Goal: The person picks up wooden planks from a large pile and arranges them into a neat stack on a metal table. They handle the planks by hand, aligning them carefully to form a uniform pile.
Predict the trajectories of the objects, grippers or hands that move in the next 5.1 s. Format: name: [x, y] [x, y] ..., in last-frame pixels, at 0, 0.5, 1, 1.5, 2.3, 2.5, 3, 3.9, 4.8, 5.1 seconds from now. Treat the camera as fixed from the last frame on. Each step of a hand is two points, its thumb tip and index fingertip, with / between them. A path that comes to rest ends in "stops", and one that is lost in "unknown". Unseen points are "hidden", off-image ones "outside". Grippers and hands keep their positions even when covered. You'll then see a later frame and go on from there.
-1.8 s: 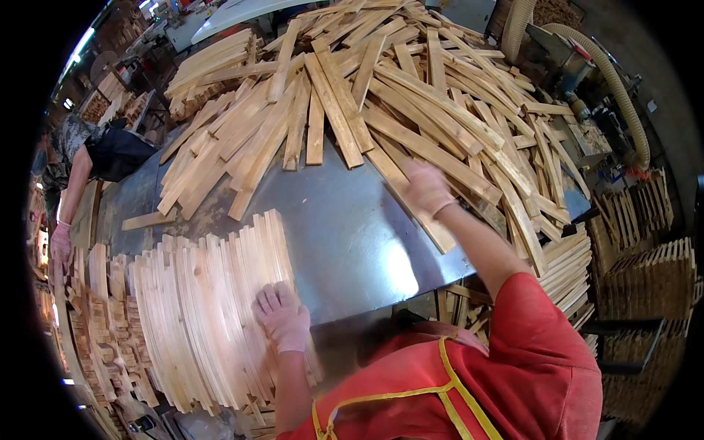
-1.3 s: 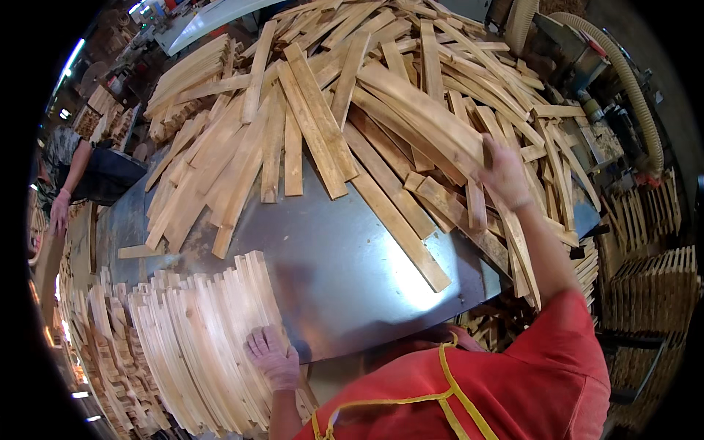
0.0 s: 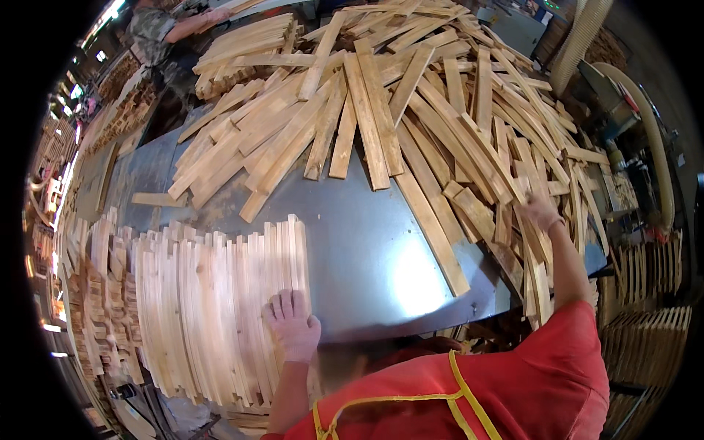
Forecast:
yellowish wooden plank: [475, 141] [402, 105] [378, 147] [318, 327] hidden hidden hidden hidden hidden hidden
tan wooden plank: [366, 121] [366, 121] [366, 121] [366, 121] [314, 311] [314, 321] hidden hidden hidden hidden
tan wooden plank: [380, 107] [380, 107] [380, 107] [380, 107] [360, 116] [355, 138] [329, 316] hidden hidden hidden
long tan wooden plank: [431, 229] [431, 229] [431, 229] [431, 229] [431, 229] [431, 229] [431, 229] [336, 304] hidden hidden
pair of pale wooden planks: hidden hidden hidden [460, 136] [460, 136] [460, 136] [460, 136] [459, 129] [362, 304] [356, 305]
left hand: [308, 318]/[297, 295] [309, 322]/[297, 295] [310, 319]/[298, 295] [322, 307]/[303, 283] [319, 316]/[306, 290] [319, 316]/[303, 292] [333, 313]/[306, 285] [337, 312]/[316, 284] [367, 310]/[338, 281] [365, 315]/[349, 287]
right hand: [520, 203]/[525, 187] [409, 123]/[410, 119] [378, 181]/[380, 168] [353, 377]/[336, 361] [366, 157]/[373, 128] [363, 184]/[375, 151] [364, 332]/[360, 317] [460, 179]/[471, 161] [374, 377]/[364, 350] [515, 254]/[528, 240]

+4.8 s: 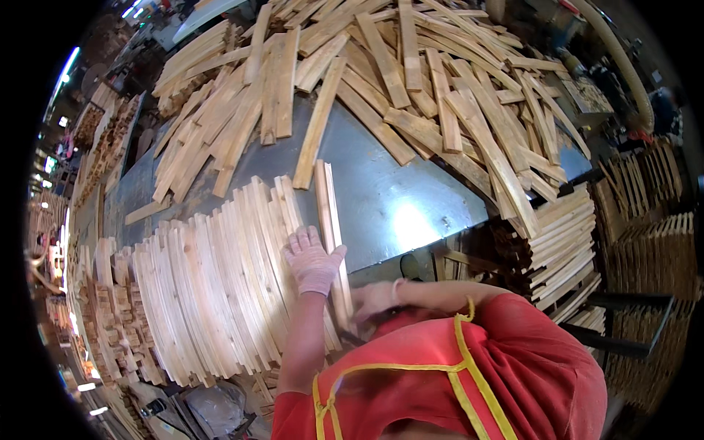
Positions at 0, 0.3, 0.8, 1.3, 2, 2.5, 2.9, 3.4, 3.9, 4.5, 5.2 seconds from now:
pair of pale wooden planks: [333, 242] [330, 245] [310, 231] hidden hidden hidden hidden hidden hidden hidden hidden
long pale wooden plank: [493, 159] [486, 152] [495, 150] [338, 124] [380, 171] [342, 222] [339, 228] [310, 219] hidden hidden hidden
bunch of yellowish wooden planks: hidden hidden hidden hidden hidden hidden hidden [279, 277] [369, 207] [353, 242] [345, 232]
left hand: [341, 249]/[309, 226] [340, 253]/[318, 229] [330, 259]/[302, 238] [330, 254]/[308, 233] [330, 249]/[309, 230] [316, 359]/[314, 354] [312, 328]/[317, 319] [294, 352]/[298, 341] [344, 337]/[351, 333] [323, 328]/[316, 308] [293, 335]/[304, 332]
right hand: [360, 314]/[348, 291] [478, 163]/[489, 148] [487, 158]/[489, 131] [325, 114]/[334, 113] [383, 189]/[378, 171] [351, 248]/[356, 223] [349, 263]/[345, 238] [279, 254]/[287, 237] [372, 235]/[365, 218] [347, 253]/[346, 241] [341, 259]/[343, 227]

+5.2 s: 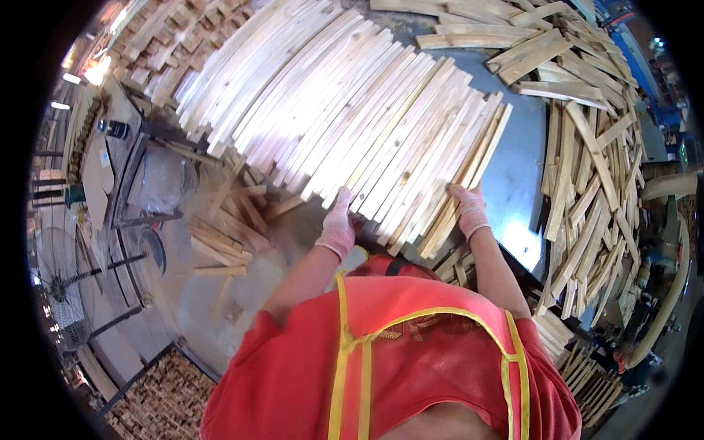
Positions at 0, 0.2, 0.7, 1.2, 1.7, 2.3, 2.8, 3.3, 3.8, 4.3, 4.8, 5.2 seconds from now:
bunch of yellowish wooden planks: [471, 178] [467, 178] [470, 180] [468, 179] [468, 177] [463, 174] [451, 158] [456, 157] [469, 163] [407, 126] outside [116, 63]
yellowish knotted wooden plank: [391, 126] [391, 126] [383, 129] [372, 94] [342, 104] [342, 104] [350, 90] [372, 87] [270, 43] [250, 63] stops
tan knotted wooden plank: hidden hidden hidden hidden [412, 142] [432, 126] [358, 99] [377, 86] [277, 47] [249, 65] stops
left hand: [345, 193]/[351, 200] [341, 194]/[348, 197] [332, 191]/[338, 194] [338, 162]/[330, 145] [369, 218]/[374, 221] [407, 190]/[396, 158] [335, 170]/[311, 144] [350, 163]/[334, 153] [233, 101]/[220, 88] [286, 117]/[298, 83] [155, 72]/[137, 58] [123, 76]/[119, 80]
right hand: [449, 190]/[468, 173] [446, 188]/[468, 173] [453, 196]/[469, 180] [450, 190]/[468, 173] [448, 189]/[467, 171] [443, 188]/[467, 176] [431, 178]/[459, 166] [434, 175]/[458, 163] [447, 178]/[462, 163] [437, 196]/[437, 149] [453, 159]/[485, 105] [443, 220]/[460, 189]

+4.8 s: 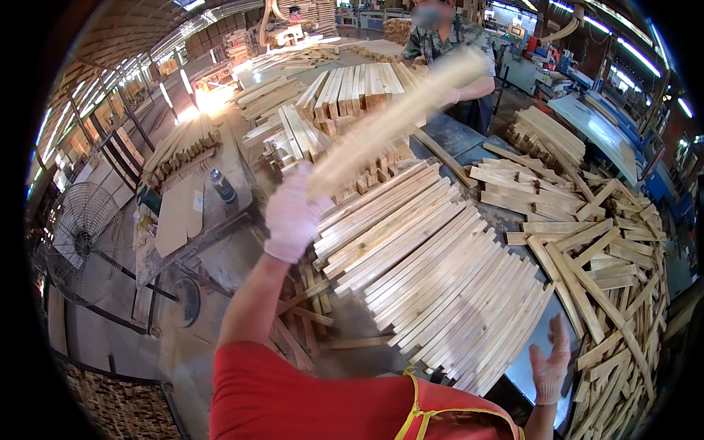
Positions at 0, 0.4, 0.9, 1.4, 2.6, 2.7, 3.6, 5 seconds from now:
bunch of yellowish wooden planks: [396, 121] [271, 140] [276, 123] [365, 105] [347, 121] stops
bundle of pale wooden planks: hidden hidden [503, 328] [503, 328] [514, 344] [512, 344] [521, 300] [484, 298]
light wooden plank: hidden hidden hidden hidden [565, 293] [565, 293] [565, 293] [535, 297]
left hand: [329, 199]/[312, 168] [279, 165]/[269, 162] [279, 159]/[263, 145] [303, 140]/[311, 117] [470, 405]/[458, 397] [493, 364]/[480, 358] [495, 280]/[510, 257] [464, 338]/[475, 312]
right hand: [531, 352]/[559, 316] [503, 391]/[519, 368] [493, 394]/[508, 372] [484, 393]/[498, 372] [527, 344]/[529, 334] [530, 343]/[529, 335] [546, 300]/[540, 289] [537, 342]/[552, 318]

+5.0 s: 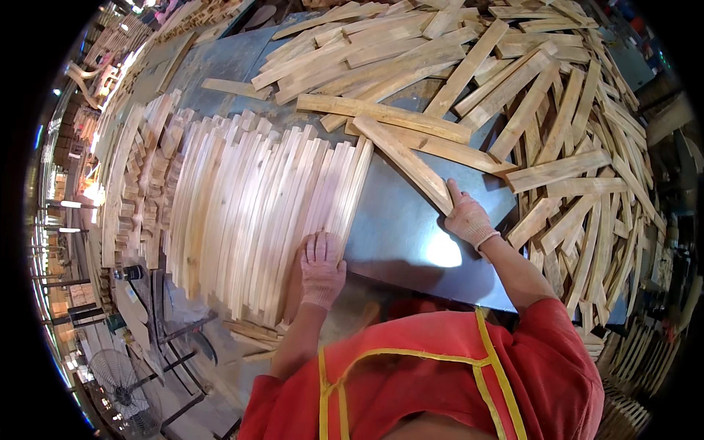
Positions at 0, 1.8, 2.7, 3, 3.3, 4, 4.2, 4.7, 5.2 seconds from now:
light wooden plank: [409, 165] [353, 227] hidden hidden hidden hidden hidden hidden hidden
pair of light wooden planks: [385, 114] [439, 211] [357, 236] [357, 236] hidden hidden hidden hidden hidden
yellow-brown wooden plank: hidden hidden [479, 157] [313, 220] [233, 269] [230, 239] stops
light tan wooden plank: hidden hidden hidden hidden hidden [512, 166] [492, 165] [449, 223] [383, 213]
left hand: [342, 263]/[329, 234] [358, 257]/[348, 226] [375, 257]/[372, 230] [374, 268]/[374, 244] [272, 252]/[267, 236] [361, 252]/[347, 227] [371, 257]/[355, 225] [379, 283]/[381, 253] [377, 269]/[378, 237]
right hand: [442, 221]/[451, 179] [432, 261]/[447, 226] [465, 181]/[459, 171] [418, 254]/[401, 231] [367, 255]/[352, 220] [511, 167]/[509, 149] [484, 172]/[482, 159] [445, 208]/[447, 208] [432, 162]/[431, 163]

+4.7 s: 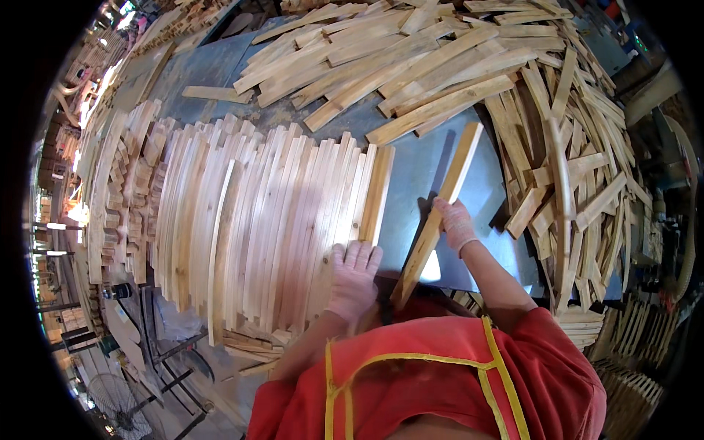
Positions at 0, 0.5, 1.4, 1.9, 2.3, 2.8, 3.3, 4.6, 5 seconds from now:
light tan wooden plank: [438, 214] [371, 210] [371, 210] hidden hidden hidden hidden hidden hidden
golden knotted wooden plank: [440, 108] [440, 108] [434, 207] [236, 219] [224, 247] stops
tan wooden plank: hidden hidden [462, 119] [377, 226] [379, 206] [379, 206] [379, 206] hidden hidden
bunch of orange-tinted wooden planks: hidden hidden hidden [444, 74] [444, 74] [430, 77] [457, 187] [450, 217] [438, 235]
left hand: [373, 280]/[373, 249] [370, 266]/[369, 233] [409, 267]/[399, 254] [236, 292]/[222, 278] [318, 266]/[292, 238] [376, 261]/[369, 234] [386, 257]/[368, 229] [379, 285]/[355, 257] [404, 317]/[409, 290]
right hand: [433, 199]/[434, 200] [417, 156]/[415, 156] [439, 200]/[435, 191] [373, 254]/[379, 236] [443, 121]/[445, 116] [432, 69]/[429, 77] [458, 182]/[445, 178] [443, 229]/[455, 207] [421, 245]/[442, 226]

